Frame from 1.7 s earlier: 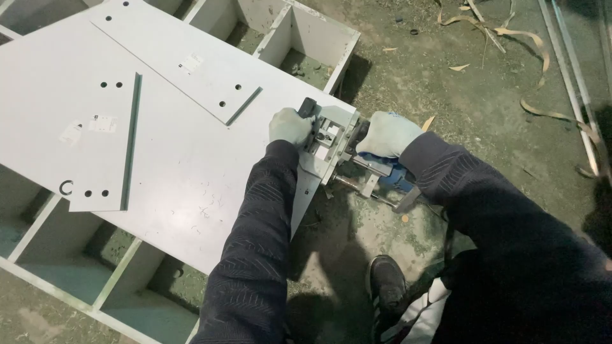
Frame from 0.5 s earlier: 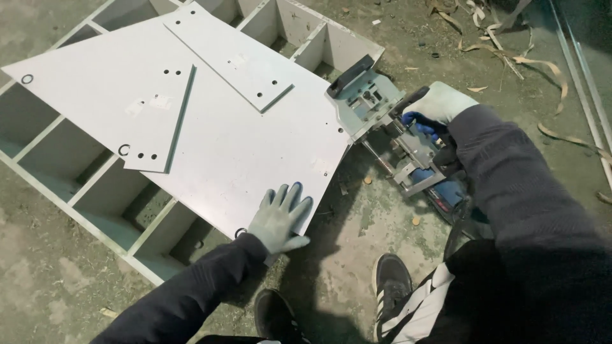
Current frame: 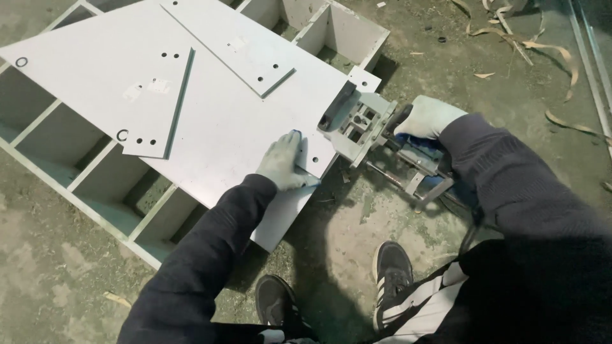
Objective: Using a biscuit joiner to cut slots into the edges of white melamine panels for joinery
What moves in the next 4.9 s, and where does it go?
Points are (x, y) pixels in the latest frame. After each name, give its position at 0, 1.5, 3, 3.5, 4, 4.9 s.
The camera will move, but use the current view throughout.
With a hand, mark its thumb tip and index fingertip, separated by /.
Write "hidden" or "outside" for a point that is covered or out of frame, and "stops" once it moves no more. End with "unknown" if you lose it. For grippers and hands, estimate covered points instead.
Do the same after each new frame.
biscuit joiner with metal fence and blue body: (397, 153) (351, 194) (352, 188) (352, 189) (355, 184) (375, 162)
narrow white melamine panel: (334, 127) (334, 115) stops
left hand: (312, 180)/(300, 132) (316, 133)/(298, 139) (311, 135)/(299, 136) (311, 139)/(303, 137) (318, 135)/(308, 132) (301, 142)/(298, 120)
right hand: (397, 133)/(409, 127) (343, 173)/(356, 169) (344, 169)/(360, 170) (347, 173)/(364, 175) (349, 167)/(367, 169) (374, 151)/(393, 151)

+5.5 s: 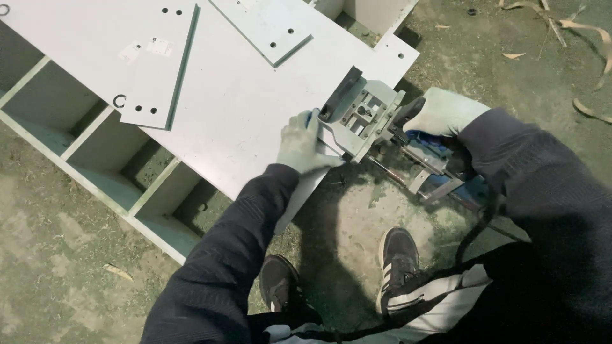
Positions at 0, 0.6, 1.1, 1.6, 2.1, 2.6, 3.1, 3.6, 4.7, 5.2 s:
biscuit joiner with metal fence and blue body: (402, 145) (388, 153) (378, 168) (378, 166) (384, 160) (380, 166) (381, 163) (380, 165) (378, 170) (382, 170)
left hand: (341, 164)/(318, 113) (341, 94)/(329, 109) (342, 92)/(328, 104) (345, 100)/(325, 107) (356, 94)/(338, 93) (351, 99)/(348, 92) (338, 109)/(322, 110) (337, 119)/(320, 115) (336, 117)/(320, 108) (314, 89)/(317, 105)
right hand: (402, 130)/(417, 130) (382, 142)/(397, 140) (376, 158)/(391, 156) (378, 153)/(391, 152) (384, 148)/(397, 144) (378, 150)/(394, 145) (378, 149)/(395, 148) (379, 154)/(397, 153) (374, 156)/(391, 156) (380, 160)/(397, 159)

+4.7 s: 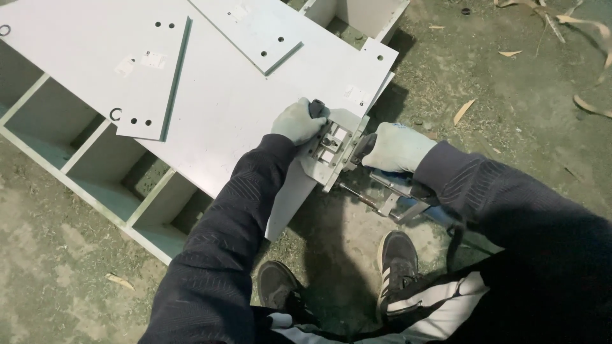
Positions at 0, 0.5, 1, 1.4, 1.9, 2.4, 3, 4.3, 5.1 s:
biscuit joiner with metal fence and blue body: (368, 172) (370, 173) (453, 130) (459, 137) (460, 140) (436, 147) (372, 168) (373, 176) (366, 182)
left hand: (326, 120)/(310, 112) (303, 93)/(307, 109) (336, 160)/(306, 136) (318, 156)/(294, 117) (289, 132)/(306, 118) (328, 161)/(299, 133) (295, 126)/(284, 105) (346, 109)/(336, 101) (334, 124)/(331, 113)
right hand: (362, 159)/(380, 158) (368, 162)/(386, 160) (467, 105)/(477, 114) (472, 113)/(478, 123) (473, 119)/(478, 126) (448, 124)/(455, 131) (368, 147)/(383, 147) (371, 162)/(395, 163) (356, 167)/(381, 160)

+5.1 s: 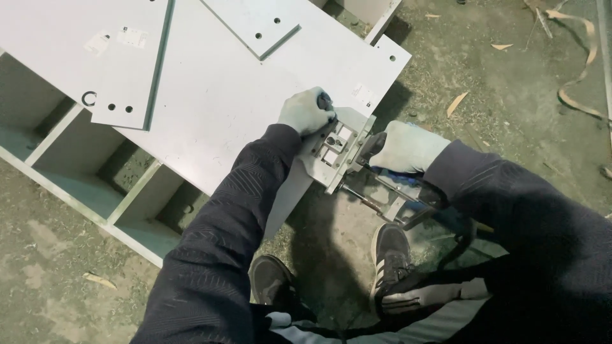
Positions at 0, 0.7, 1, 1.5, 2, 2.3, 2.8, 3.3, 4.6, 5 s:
biscuit joiner with metal fence and blue body: (368, 177) (365, 177) (361, 172) (357, 169) (360, 170) (361, 169) (360, 168) (360, 168) (368, 172) (372, 175)
left hand: (333, 115)/(330, 103) (323, 112)/(312, 106) (323, 106)/(307, 104) (326, 100)/(307, 101) (328, 100)/(308, 99) (325, 103)/(311, 100) (324, 106)/(310, 100) (323, 107)/(311, 100) (324, 111)/(315, 104) (317, 79)/(305, 78)
right hand: (362, 163)/(386, 155) (361, 169)/(382, 163) (355, 159)/(376, 154) (351, 159)/(365, 166) (369, 166)/(381, 169) (372, 164)/(382, 167) (371, 166)/(381, 169) (362, 162)/(378, 163) (369, 170)/(386, 170) (377, 177)/(392, 177)

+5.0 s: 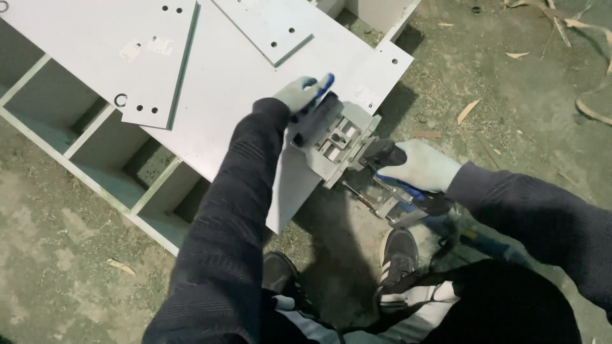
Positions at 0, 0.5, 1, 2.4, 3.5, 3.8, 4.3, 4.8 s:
biscuit joiner with metal fence and blue body: (373, 174) (455, 178) (459, 189) (458, 186) (453, 188) (461, 188) (450, 183) (423, 146)
narrow white melamine panel: (363, 98) (362, 97) (359, 82) (253, 23) stops
wider white melamine panel with paired holes: (159, 61) (159, 61) (159, 61) (168, 63) (329, 125) (331, 125) (321, 138) (332, 135)
left hand: (326, 83)/(316, 82) (361, 163)/(332, 115) (338, 133)/(329, 116) (192, 114)/(144, 105) (315, 180)/(296, 139) (343, 152)/(324, 97) (339, 156)/(328, 112) (343, 155)/(317, 120)
right hand: (377, 176)/(392, 177) (462, 166)/(466, 169) (466, 171)/(472, 181) (468, 170)/(480, 174) (461, 174)/(470, 182) (461, 167)/(478, 184) (451, 178)/(462, 189) (426, 123)/(444, 133)

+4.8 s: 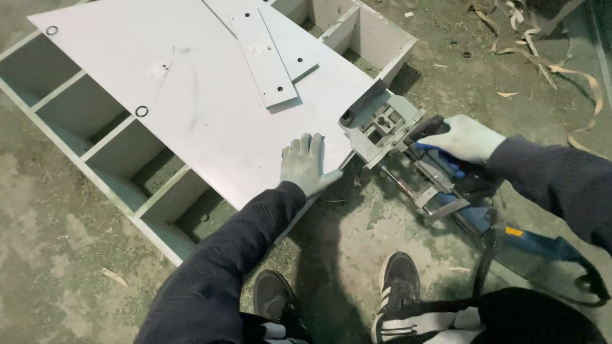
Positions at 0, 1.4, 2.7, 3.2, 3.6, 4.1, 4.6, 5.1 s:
biscuit joiner with metal fence and blue body: (416, 162) (401, 145) (397, 146) (392, 150) (397, 149) (398, 148) (395, 149) (389, 145)
left hand: (340, 171)/(317, 139) (340, 173)/(324, 129) (339, 172)/(318, 123) (340, 170)/(317, 122) (337, 172)/(320, 125) (355, 136)/(321, 104) (369, 92)/(350, 99) (366, 93)/(349, 100)
right hand: (418, 141)/(434, 150) (399, 130)/(419, 137) (396, 126)/(418, 137) (396, 134)/(410, 141) (396, 131)/(417, 135) (395, 135)/(416, 137) (393, 138)/(414, 139) (374, 120)/(393, 131)

